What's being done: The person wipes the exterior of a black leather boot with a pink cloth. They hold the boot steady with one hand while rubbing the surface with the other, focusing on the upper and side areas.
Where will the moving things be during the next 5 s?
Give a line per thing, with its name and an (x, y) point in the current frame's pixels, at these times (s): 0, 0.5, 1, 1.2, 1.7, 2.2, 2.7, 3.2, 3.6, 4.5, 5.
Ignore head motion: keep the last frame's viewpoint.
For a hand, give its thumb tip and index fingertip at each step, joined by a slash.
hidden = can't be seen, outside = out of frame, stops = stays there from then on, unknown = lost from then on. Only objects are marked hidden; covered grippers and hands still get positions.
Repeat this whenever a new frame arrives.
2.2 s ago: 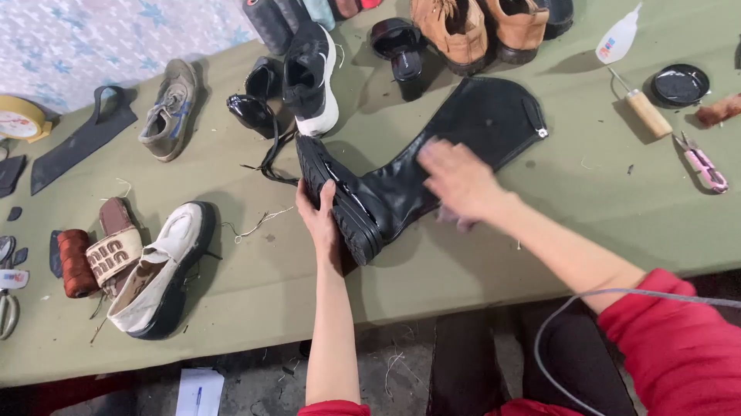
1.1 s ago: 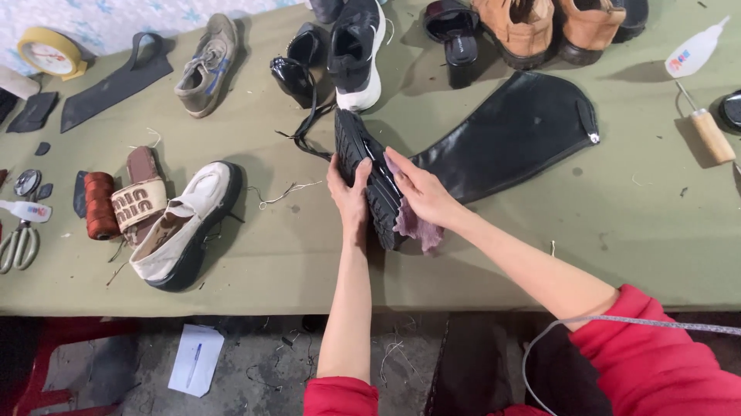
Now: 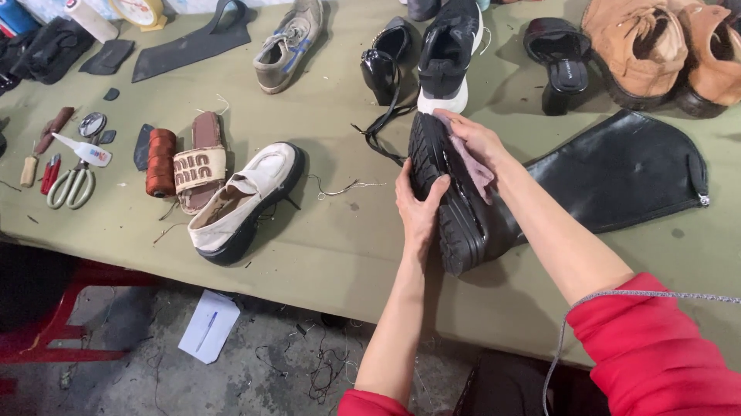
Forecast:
tall black leather boot: (544, 191) (551, 209) (562, 212) (563, 208) (530, 216) (534, 213) (537, 214) (539, 213) (539, 214) (540, 214) (530, 213)
pink cloth: (471, 164) (477, 209) (517, 268) (528, 264) (562, 250) (585, 229) (606, 217) (625, 227) (635, 237) (603, 214) (568, 244)
left hand: (451, 180)/(409, 159) (445, 178)/(423, 156) (458, 186)/(429, 159) (458, 186)/(429, 159) (456, 183)/(417, 165) stops
right hand: (454, 124)/(441, 111) (465, 150)/(459, 141) (507, 219)/(493, 189) (532, 221)/(518, 187) (572, 212)/(561, 177) (595, 181)/(594, 156) (619, 165)/(632, 139) (639, 178)/(665, 153) (638, 191)/(676, 168) (600, 162)/(636, 137) (540, 201)/(561, 166)

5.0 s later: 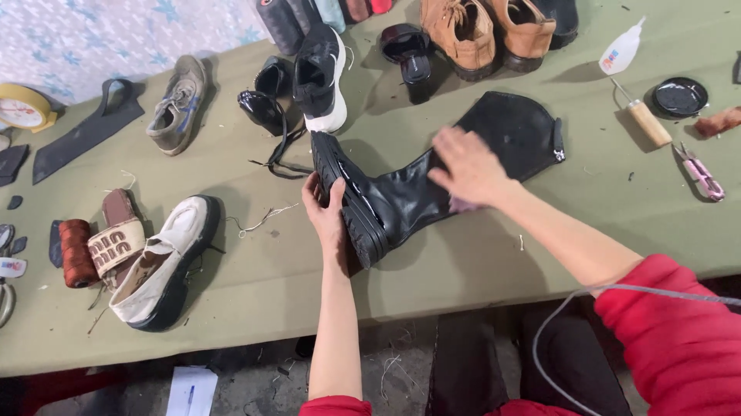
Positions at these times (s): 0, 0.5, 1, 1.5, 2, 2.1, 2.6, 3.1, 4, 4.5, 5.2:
tall black leather boot: (419, 185) (437, 170) (432, 171) (430, 179) (435, 179) (434, 180) (427, 181) (417, 186) (429, 185) stops
pink cloth: (463, 201) (431, 239) (415, 243) (395, 243) (371, 212) (369, 208) (392, 240) (587, 121) (602, 123) stops
small brown polishing pad: (719, 121) (719, 121) (719, 121) (719, 121) (719, 121) (719, 121) (719, 121) (719, 121) (719, 121) (719, 121) (736, 127)
left hand: (347, 178)/(317, 174) (346, 177)/(317, 173) (348, 179)/(316, 173) (346, 178)/(314, 171) (344, 179)/(315, 174) (345, 180)/(316, 174) (343, 178)/(316, 172) (337, 181)/(318, 173) (345, 176)/(317, 165) (297, 192)/(285, 192) (313, 192)/(309, 188)
right hand: (429, 173)/(435, 139) (388, 196)/(390, 167) (399, 199)/(393, 172) (374, 202)/(365, 179) (349, 165)/(340, 147) (350, 161)/(338, 143) (369, 195)/(355, 174) (584, 68)/(558, 47) (547, 150)/(566, 121) (579, 151)/(573, 139) (737, 126)/outside

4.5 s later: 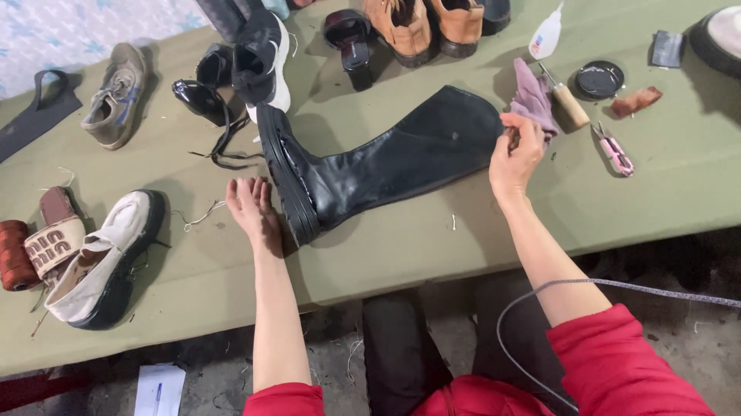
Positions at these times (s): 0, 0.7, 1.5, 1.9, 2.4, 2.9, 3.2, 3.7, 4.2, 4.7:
small brown polishing pad: (637, 101) (653, 106) (651, 69) (625, 74) (483, 102) hidden hidden hidden hidden hidden
left hand: (239, 181)/(231, 182) (254, 181)/(252, 176) (260, 182)/(259, 175) (259, 185)/(260, 177) (262, 172)/(261, 170) (282, 177)/(252, 169) (276, 175)/(255, 170) (275, 177)/(255, 172) (269, 179)/(258, 174) (264, 180)/(258, 175)
right hand: (508, 132)/(500, 121) (652, 105)/(657, 98) (639, 57)/(646, 59) (611, 75)/(600, 73) (468, 89)/(471, 93) (440, 124)/(438, 118) (349, 180)/(343, 173) (369, 161)/(367, 161) (407, 128)/(403, 123) (399, 150)/(398, 144)

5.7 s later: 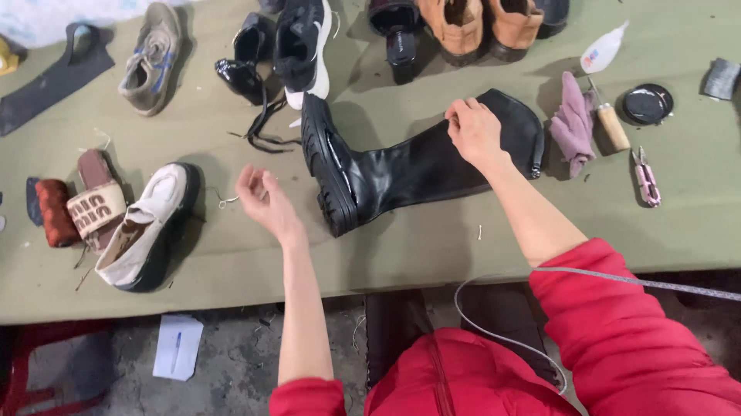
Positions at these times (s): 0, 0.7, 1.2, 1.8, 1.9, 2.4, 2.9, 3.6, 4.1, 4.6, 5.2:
small brown polishing pad: hidden (507, 3) hidden hidden hidden hidden hidden hidden hidden (663, 100) hidden
left hand: (273, 172)/(256, 166) (618, 265)/(610, 264) (291, 124)/(253, 119) (327, 148)/(294, 140) (325, 148)/(291, 142) (323, 149)/(288, 145) (319, 149)/(286, 146) (319, 149)/(288, 146) (312, 151)/(288, 147) (310, 151)/(294, 145) (316, 151)/(297, 146)
right hand: (451, 121)/(450, 116) (497, 1)/outside (384, 173)/(382, 164) (389, 169)/(383, 160) (427, 157)/(423, 150) (412, 179)/(408, 174) (439, 171)/(437, 163) (457, 169)/(455, 167) (549, 128)/(545, 119) (650, 93)/(664, 86) (520, 121)/(521, 109)

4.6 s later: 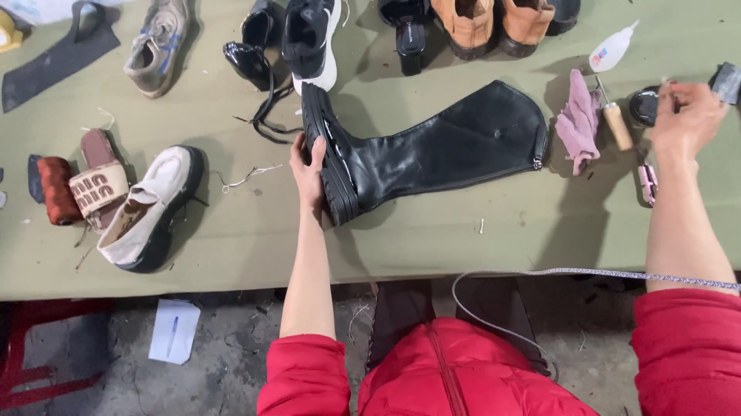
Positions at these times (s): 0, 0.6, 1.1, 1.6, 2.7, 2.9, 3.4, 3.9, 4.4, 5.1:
right hand: (662, 94)/(677, 88) (530, 117)/(532, 105) (495, 153)/(491, 148) (495, 150)/(493, 148) (482, 137)/(483, 130) (472, 135)/(473, 128) (533, 110)/(530, 108) (493, 106)/(494, 104) (480, 97)/(480, 98) (500, 89)/(504, 87)

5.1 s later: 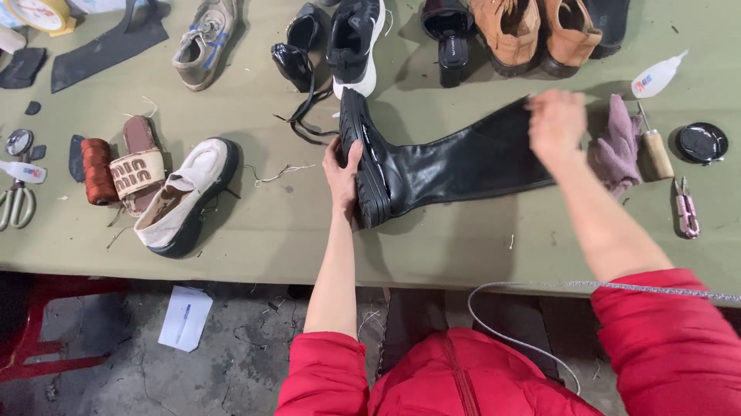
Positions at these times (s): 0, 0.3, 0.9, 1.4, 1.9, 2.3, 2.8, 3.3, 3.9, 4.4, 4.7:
right hand: (530, 107)/(534, 106) (440, 152)/(439, 149) (414, 160)/(411, 151) (417, 175)/(414, 166) (423, 183)/(421, 173) (434, 183)/(432, 176) (438, 187)/(437, 182) (437, 190)/(438, 183) (440, 191)/(436, 180) (690, 126)/(695, 127) (699, 143)/(692, 140)

